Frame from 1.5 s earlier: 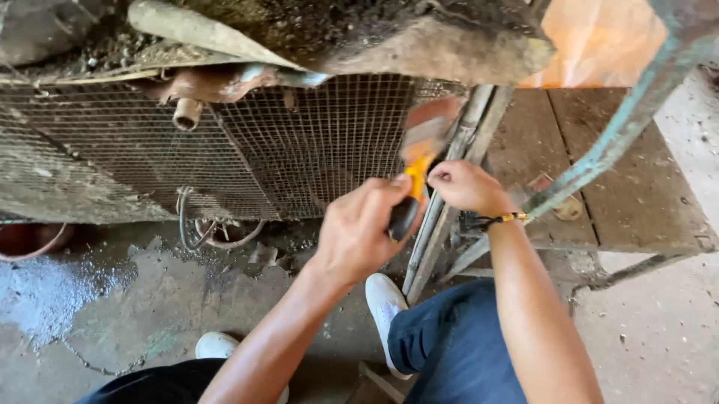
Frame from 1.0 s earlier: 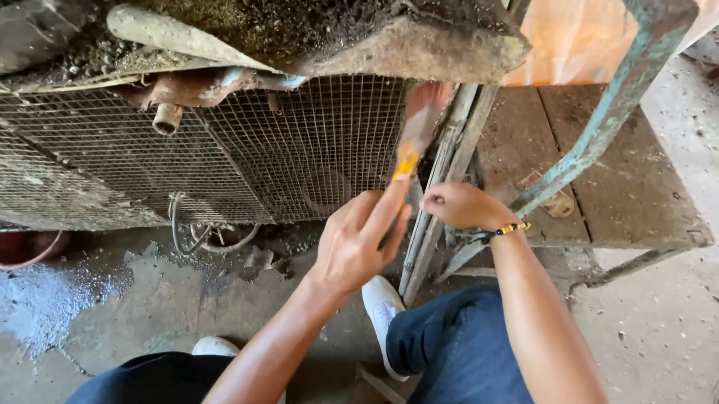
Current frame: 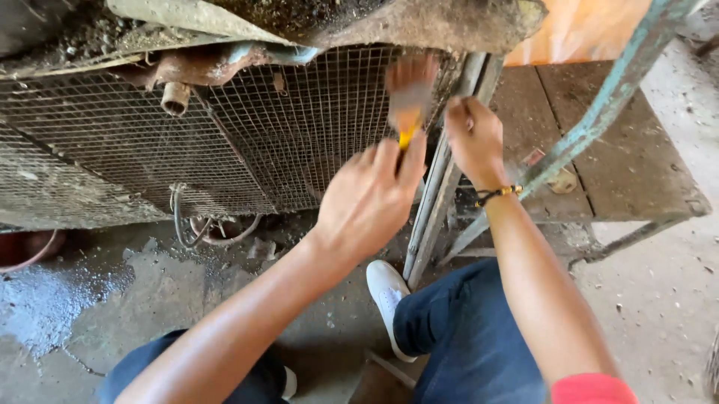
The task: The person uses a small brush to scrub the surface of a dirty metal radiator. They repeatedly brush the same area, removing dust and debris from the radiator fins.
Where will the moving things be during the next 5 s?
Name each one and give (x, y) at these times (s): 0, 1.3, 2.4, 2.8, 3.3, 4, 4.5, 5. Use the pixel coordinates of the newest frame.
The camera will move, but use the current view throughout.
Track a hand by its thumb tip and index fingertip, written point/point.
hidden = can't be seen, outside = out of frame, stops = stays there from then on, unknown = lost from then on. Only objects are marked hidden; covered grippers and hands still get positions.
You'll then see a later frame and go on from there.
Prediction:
paintbrush with yellow and black handle: (407, 126) (374, 172) (258, 180) (262, 171) (269, 146) (276, 187) (272, 163) (287, 154)
left hand: (407, 167)/(420, 141) (386, 201)/(381, 171) (264, 181)/(250, 148) (284, 201)/(264, 165) (290, 185)/(270, 148) (287, 224)/(281, 184) (297, 204)/(278, 172) (300, 190)/(289, 162)
right hand: (454, 101)/(448, 124) (474, 63)/(467, 86) (474, 48)/(470, 53) (476, 50)/(467, 57) (473, 56)/(464, 69) (475, 52)/(468, 66) (467, 54)/(467, 53) (471, 56)/(470, 55)

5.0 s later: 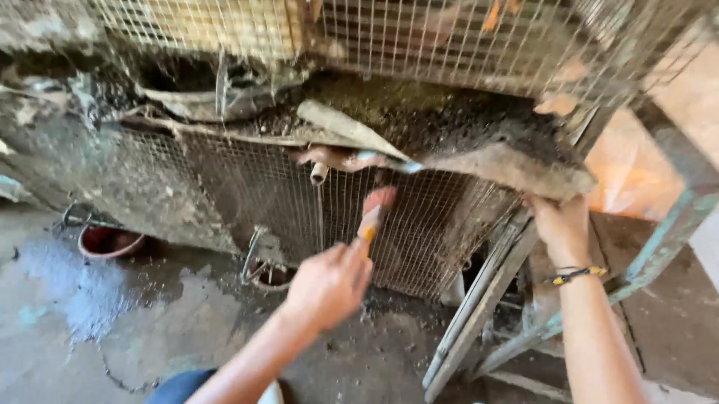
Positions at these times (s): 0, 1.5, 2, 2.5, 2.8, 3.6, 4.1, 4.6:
paintbrush with yellow and black handle: (367, 231) (387, 262) (368, 216) (336, 207) (427, 234) (390, 218) (392, 224) (404, 253)
left hand: (370, 261)/(366, 237) (391, 289)/(387, 265) (372, 247)/(367, 219) (345, 225)/(329, 202) (426, 270)/(422, 241) (392, 257)/(385, 216) (400, 264)/(389, 229) (406, 286)/(401, 253)
right hand: (529, 194)/(528, 193) (440, 232)/(442, 209) (462, 239)/(469, 214) (464, 235)/(464, 211) (468, 235)/(470, 213) (505, 226)/(503, 202) (503, 222)/(503, 200) (498, 222)/(500, 199)

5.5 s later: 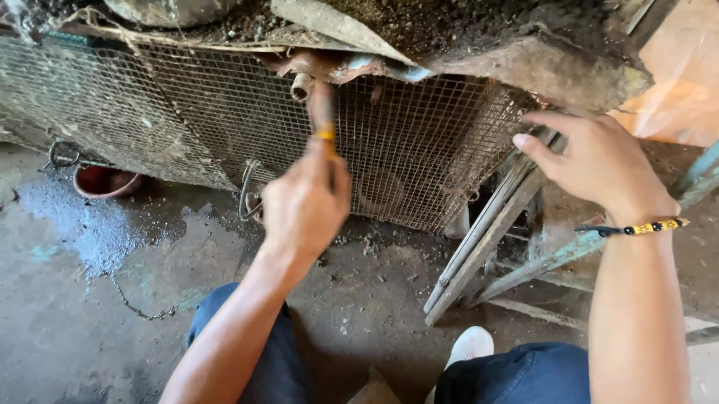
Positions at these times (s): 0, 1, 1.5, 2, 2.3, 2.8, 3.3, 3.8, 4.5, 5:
paintbrush with yellow and black handle: (326, 137) (328, 153) (398, 148) (386, 173) (376, 155) (390, 150) (375, 138) (400, 166) (390, 193) (394, 220)
left hand: (336, 160)/(323, 120) (335, 166)/(325, 169) (399, 191)/(392, 155) (392, 195)/(382, 138) (385, 189)/(379, 150) (391, 189)/(390, 155) (386, 178)/(371, 140) (401, 204)/(404, 171) (401, 218)/(389, 181) (389, 241)/(400, 218)
right hand: (516, 142)/(521, 120) (519, 140)/(525, 115) (478, 168)/(500, 100) (478, 168)/(489, 105) stops

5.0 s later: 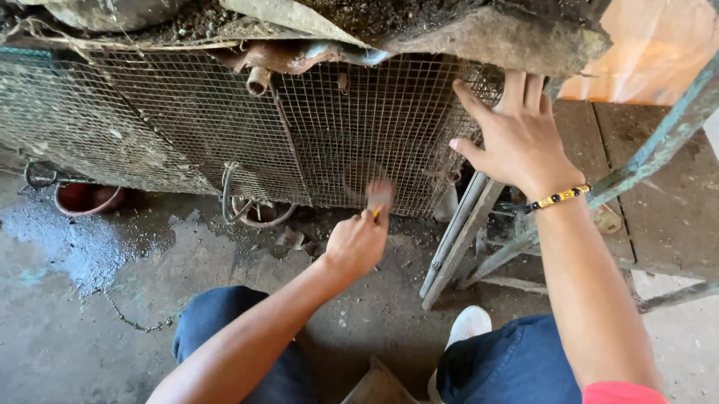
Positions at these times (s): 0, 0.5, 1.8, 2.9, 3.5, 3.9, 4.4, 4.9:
paintbrush with yellow and black handle: (376, 209) (422, 162) (460, 147) (465, 182) (472, 136) (464, 154) (480, 162) (485, 199)
left hand: (373, 230)/(382, 206) (393, 205)/(411, 176) (449, 192)/(456, 156) (461, 206)/(466, 182) (460, 185)/(467, 143) (457, 192)/(462, 160) (461, 205)/(480, 170) (473, 222)/(480, 195)
right hand: (450, 147)/(455, 84) (487, 121)/(497, 73) (506, 124)/(499, 105) (513, 127)/(501, 102) (516, 126)/(502, 101) (518, 125)/(505, 102) (520, 121)/(510, 99) (522, 122)/(512, 101)

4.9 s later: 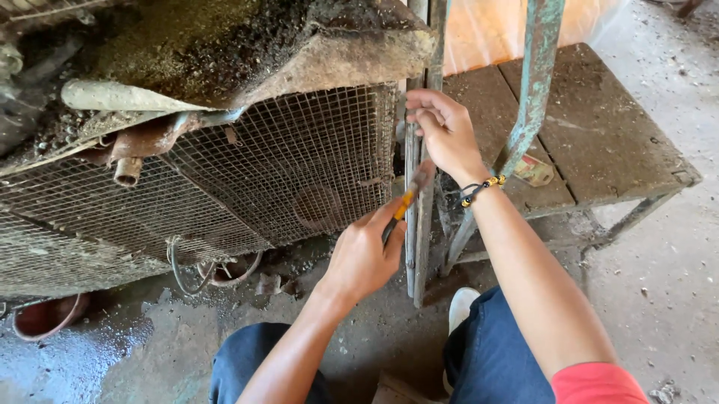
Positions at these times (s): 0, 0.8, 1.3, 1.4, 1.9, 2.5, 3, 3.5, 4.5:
paintbrush with yellow and black handle: (407, 200) (330, 163) (331, 162) (345, 182) (356, 166) (407, 136) (422, 124) (432, 120) (433, 121)
left hand: (403, 226)/(402, 197) (348, 206)/(326, 168) (345, 205)/(327, 168) (344, 210)/(340, 185) (371, 216)/(361, 175) (358, 214)/(359, 199) (334, 232)/(328, 218) (331, 229)/(327, 214) (328, 229)/(324, 216)
right hand: (421, 114)/(406, 97) (430, 114)/(413, 99) (424, 115)/(407, 100) (424, 114)/(407, 103) (359, 142)/(359, 182) (413, 154)/(407, 126) (427, 146)/(428, 135) (438, 138)/(440, 127) (431, 140)/(434, 138)

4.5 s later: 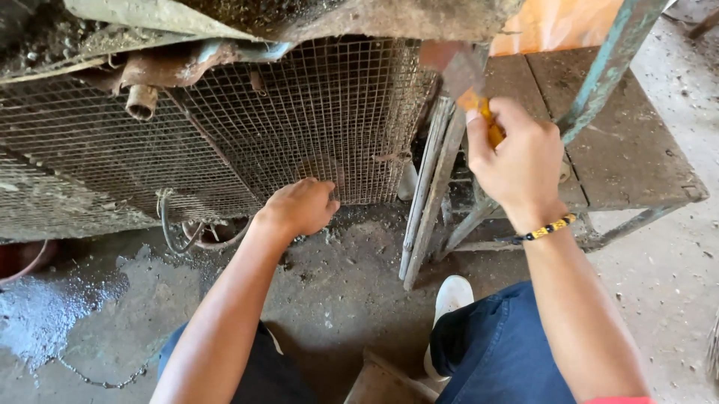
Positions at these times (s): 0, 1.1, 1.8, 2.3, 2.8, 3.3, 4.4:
paintbrush with yellow and black handle: (474, 101) (440, 126) (439, 125) (452, 118) (477, 109) (429, 152) (407, 175)
left hand: (338, 203)/(333, 189) (286, 294)/(282, 289) unknown
right hand: (468, 121)/(471, 120) (436, 146)/(447, 155) (438, 148)/(452, 150) (455, 140)/(467, 143) (482, 131)/(494, 137) (429, 176)/(440, 170) (418, 202)/(423, 175)

